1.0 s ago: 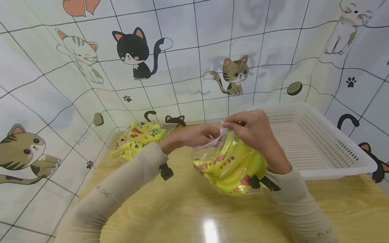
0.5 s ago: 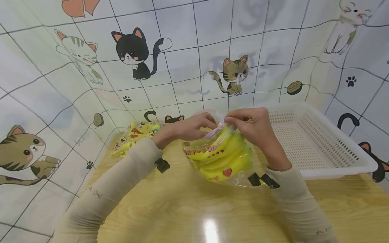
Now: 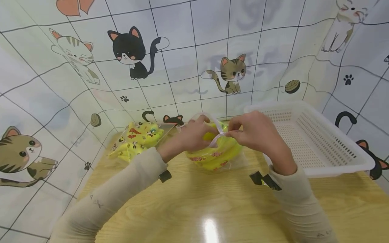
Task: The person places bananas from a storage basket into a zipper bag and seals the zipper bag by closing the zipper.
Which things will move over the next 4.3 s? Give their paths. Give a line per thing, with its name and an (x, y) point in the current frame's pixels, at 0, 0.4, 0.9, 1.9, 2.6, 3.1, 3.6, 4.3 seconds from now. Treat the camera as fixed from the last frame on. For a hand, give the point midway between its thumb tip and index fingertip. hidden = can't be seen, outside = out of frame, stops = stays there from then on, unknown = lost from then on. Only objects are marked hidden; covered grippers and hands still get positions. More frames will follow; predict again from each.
clear zipper bag of bananas with pink lettering: (216, 152) (217, 153) (218, 150) (221, 149) (228, 149) (220, 145) (214, 138) (207, 136)
left hand: (221, 141) (222, 137) (219, 135) (225, 126) (189, 130) (185, 123) (194, 131) (194, 138)
right hand: (230, 135) (233, 138) (234, 128) (234, 124) (253, 119) (249, 123) (226, 132) (220, 140)

